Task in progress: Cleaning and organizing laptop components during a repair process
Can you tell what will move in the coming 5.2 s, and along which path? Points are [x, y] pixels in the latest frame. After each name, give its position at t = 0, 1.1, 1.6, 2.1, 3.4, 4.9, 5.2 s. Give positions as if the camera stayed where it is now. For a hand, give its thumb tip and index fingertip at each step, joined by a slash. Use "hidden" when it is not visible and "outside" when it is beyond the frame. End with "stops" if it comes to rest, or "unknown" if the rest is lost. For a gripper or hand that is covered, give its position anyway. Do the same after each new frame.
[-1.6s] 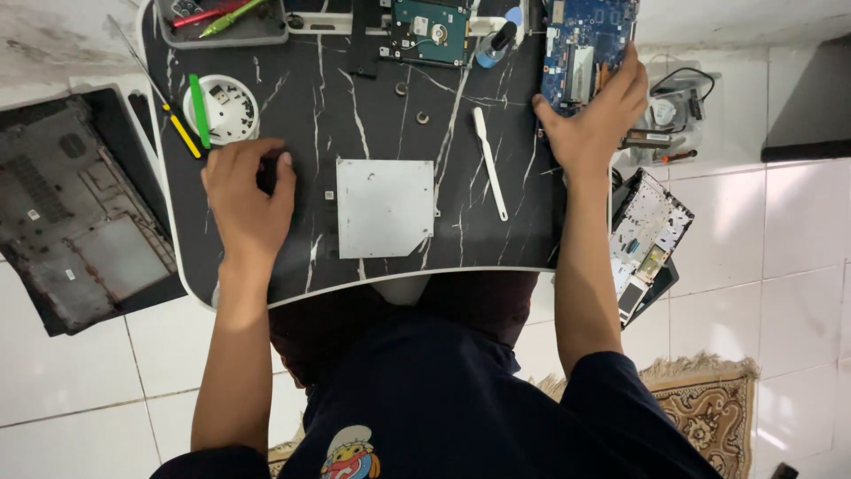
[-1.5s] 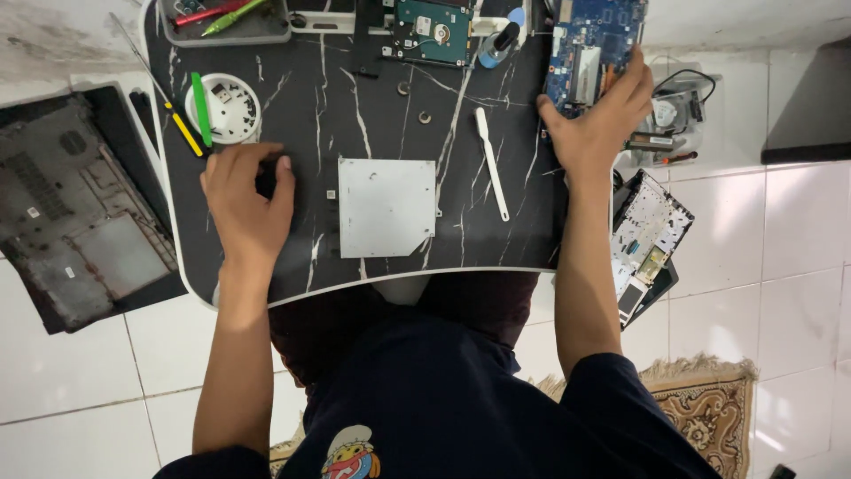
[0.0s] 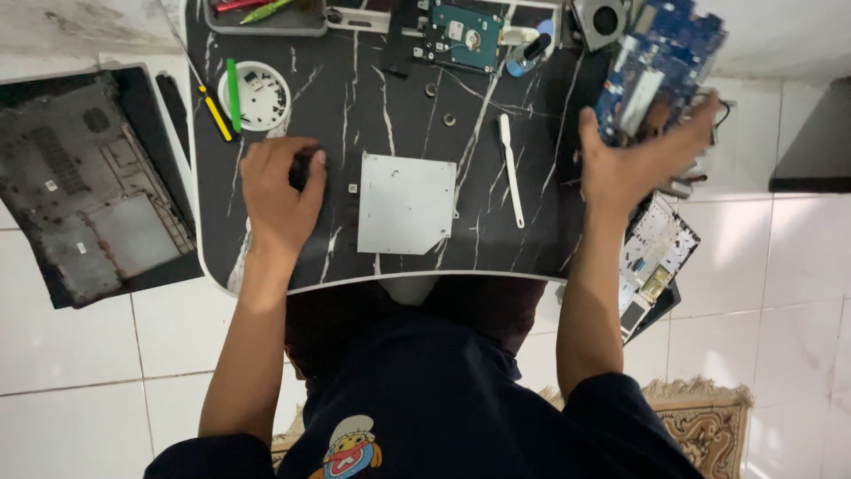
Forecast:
blue laptop motherboard: [657, 77] [126, 244] [179, 246] [247, 237] [261, 185] [199, 165] [226, 149]
silver optical drive: [404, 204] [404, 204] [404, 204] [410, 203] [436, 202] stops
yellow and black screwdriver: [207, 97] [207, 97] [207, 97] [207, 97] [207, 97] [269, 46] [274, 46]
green plastic pry tool: [234, 96] [234, 96] [234, 96] [234, 96] [234, 96] [273, 38] [279, 39]
left hand: [317, 154]/[316, 145] [98, 264]/[91, 254] [152, 264]/[139, 281] [215, 247]/[162, 264] [213, 150]/[204, 167] [138, 136]/[161, 165] [167, 118]/[174, 145]
right hand: [583, 109]/[713, 98] [570, 135]/[603, 115] [417, 257]/[429, 159] [413, 262]/[412, 158] [426, 262]/[447, 160] [284, 64]/[274, 38] [288, 64]/[276, 38]

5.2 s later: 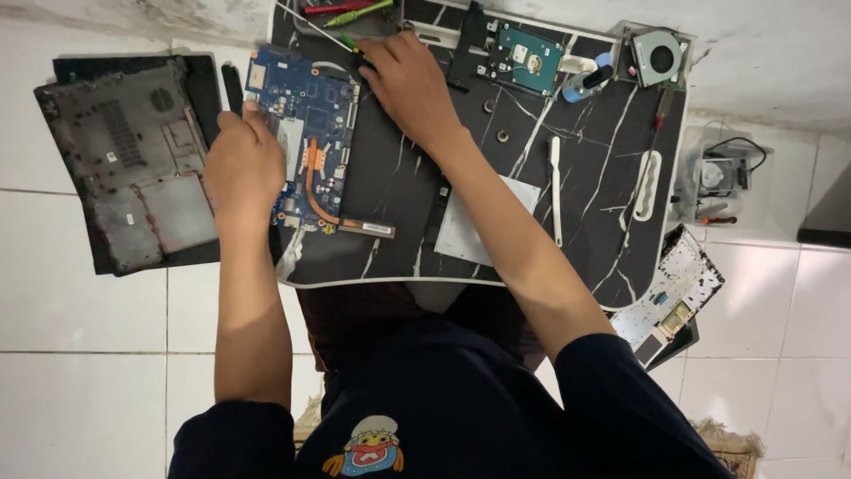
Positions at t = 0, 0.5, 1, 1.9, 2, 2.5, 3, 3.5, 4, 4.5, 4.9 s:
yellow and black screwdriver: [352, 49] [354, 53] [355, 55] [368, 59] [368, 59] [368, 59] [368, 59] hidden hidden hidden hidden
green plastic pry tool: [358, 44] [357, 46] [359, 49] [375, 54] [375, 54] [375, 54] [375, 54] hidden hidden hidden hidden
small black precision screwdriver: hidden hidden hidden [689, 98] [689, 79] [624, 59] [606, 110] [584, 173] [578, 175] [573, 179] [571, 183]
left hand: [249, 105]/[247, 131] [249, 107]/[248, 134] [251, 97]/[250, 123] [176, 160]/[200, 169] [173, 170]/[191, 176] [388, 154]/[387, 158] [469, 269]/[480, 166] [495, 257]/[472, 163] [496, 253]/[470, 162] [498, 255]/[469, 164] [498, 259]/[462, 158]
right hand: [362, 67]/[357, 42] [364, 66]/[360, 42] [364, 68]/[359, 46] [682, 88]/[682, 78] [675, 81]/[673, 68] [617, 58]/[624, 72] [699, 95]/[684, 109] [565, 181]/[612, 157] [563, 184]/[606, 162] [560, 187]/[599, 171] [557, 189]/[595, 176]

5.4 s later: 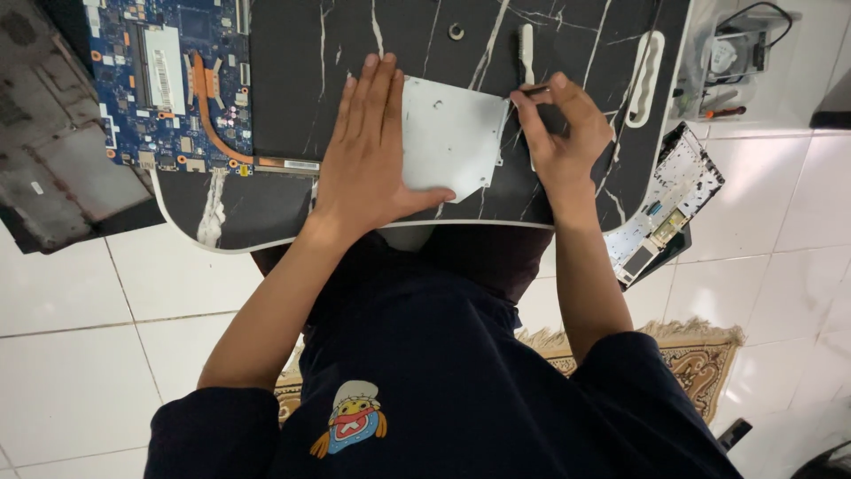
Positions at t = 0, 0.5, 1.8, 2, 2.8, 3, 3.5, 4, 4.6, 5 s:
right hand: [520, 94]/[556, 77] [522, 99]/[552, 82] [518, 94]/[550, 81] [520, 97]/[549, 86] [528, 100]/[543, 77] [516, 92]/[546, 87] [530, 97]/[549, 75] [520, 93]/[542, 74] [526, 93]/[561, 67] [532, 94]/[580, 64]

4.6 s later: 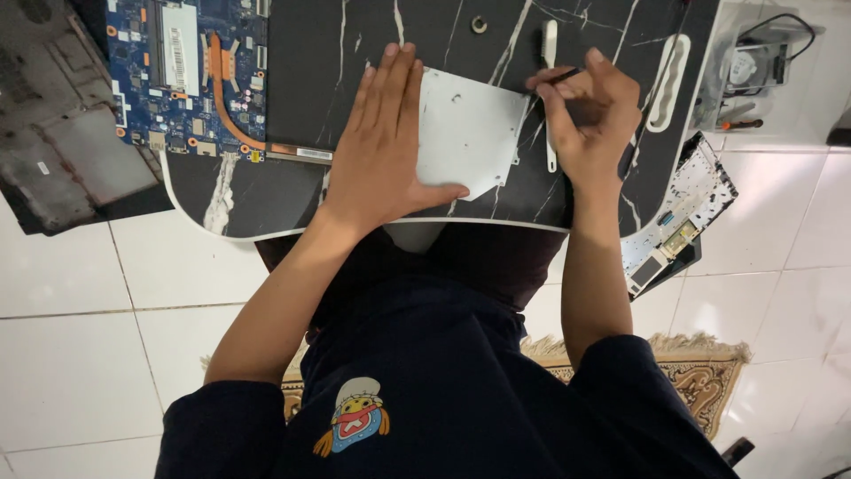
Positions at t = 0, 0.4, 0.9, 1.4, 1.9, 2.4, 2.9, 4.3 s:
small black precision screwdriver: [560, 77] [568, 77] [581, 4] [529, 3] [530, 2] [534, 2] [536, 1] [551, 14]
left hand: [471, 193]/[419, 65] [474, 194]/[418, 64] [474, 192]/[417, 63] [473, 197]/[418, 66] [472, 131]/[441, 51] [483, 77]/[483, 13] [477, 49]/[480, 12] [427, 116]/[415, 70]
right hand: [550, 87]/[590, 58] [556, 88]/[611, 55] [569, 10]/outside [520, 9]/outside [518, 7]/outside [516, 2]/outside [519, 3]/outside [518, 34]/outside

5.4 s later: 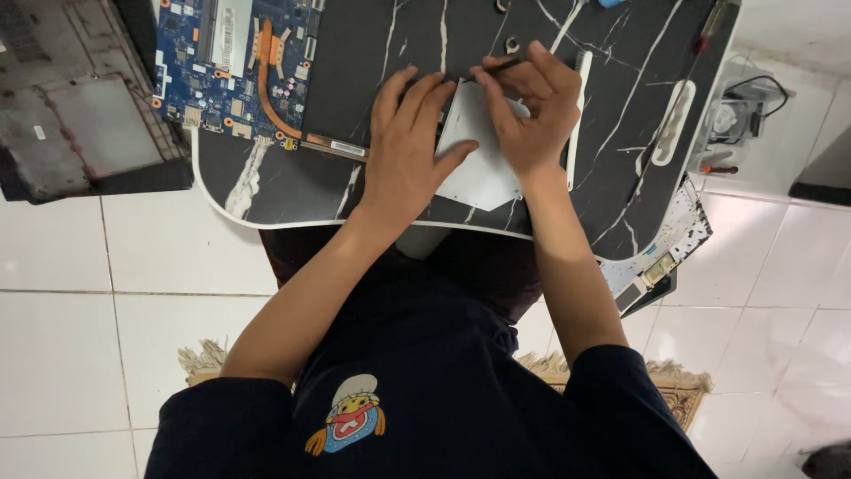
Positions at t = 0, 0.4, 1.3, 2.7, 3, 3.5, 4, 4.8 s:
right hand: [487, 78]/[536, 48] [491, 78]/[539, 51] [479, 80]/[511, 52] [473, 72]/[502, 54] [481, 77]/[518, 61] [482, 76]/[515, 57] [479, 65]/[519, 46] [483, 79]/[503, 43]

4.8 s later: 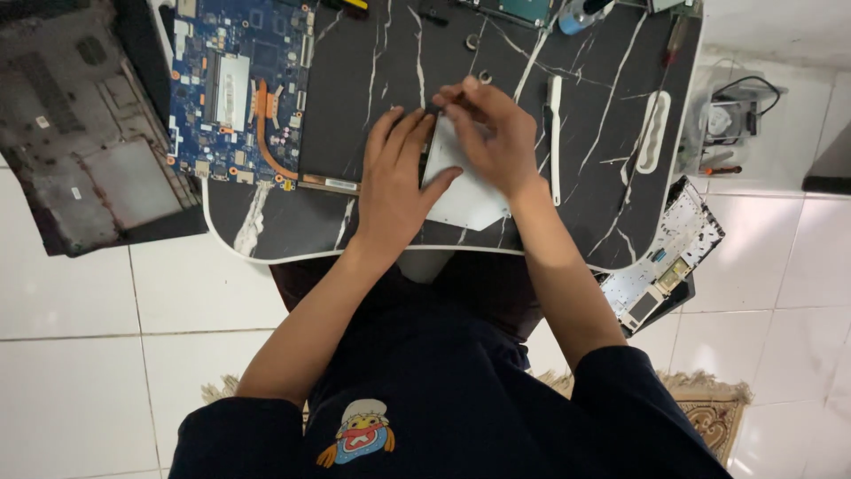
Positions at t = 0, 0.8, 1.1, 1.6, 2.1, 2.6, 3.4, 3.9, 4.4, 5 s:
small black precision screwdriver: [456, 100] [463, 100] [464, 99] [459, 103] [459, 100] [456, 98] [464, 92] [471, 92] [468, 92] [491, 78]
left hand: [459, 167]/[431, 117] [459, 165]/[427, 117] [460, 165]/[429, 117] [459, 167]/[430, 119] [462, 161]/[434, 115] [449, 168]/[432, 101] [454, 164]/[428, 109] [444, 170]/[418, 102] [445, 168]/[416, 103] [447, 152]/[439, 101]
right hand: [456, 113]/[466, 81] [454, 110]/[477, 78] [452, 106]/[473, 80] [451, 112]/[467, 91] [452, 111]/[470, 79] [449, 113]/[464, 86] [459, 104]/[481, 68] [469, 106]/[491, 74] [461, 108]/[487, 75] [482, 95]/[525, 55]

